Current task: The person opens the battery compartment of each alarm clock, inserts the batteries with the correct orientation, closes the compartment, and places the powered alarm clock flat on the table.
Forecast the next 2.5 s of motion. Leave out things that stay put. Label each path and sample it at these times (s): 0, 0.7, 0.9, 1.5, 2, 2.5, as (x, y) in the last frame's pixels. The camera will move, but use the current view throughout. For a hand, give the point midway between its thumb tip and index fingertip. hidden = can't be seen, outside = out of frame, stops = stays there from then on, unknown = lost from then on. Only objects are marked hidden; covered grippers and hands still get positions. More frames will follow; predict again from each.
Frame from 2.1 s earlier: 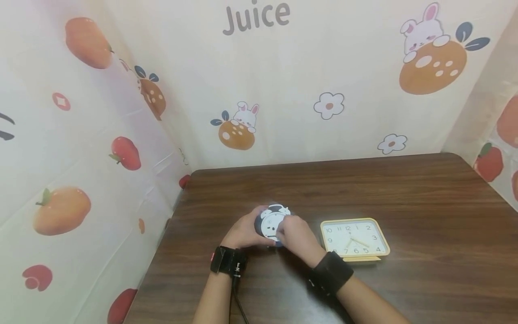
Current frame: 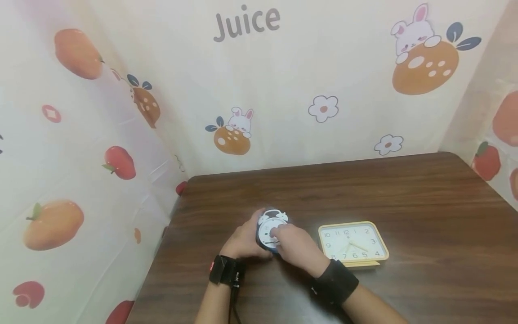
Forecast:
left hand: (270, 232) (273, 231) (271, 230) (266, 221) (271, 224) (277, 228)
right hand: (277, 245) (274, 245) (273, 245) (276, 234) (278, 231) (279, 228)

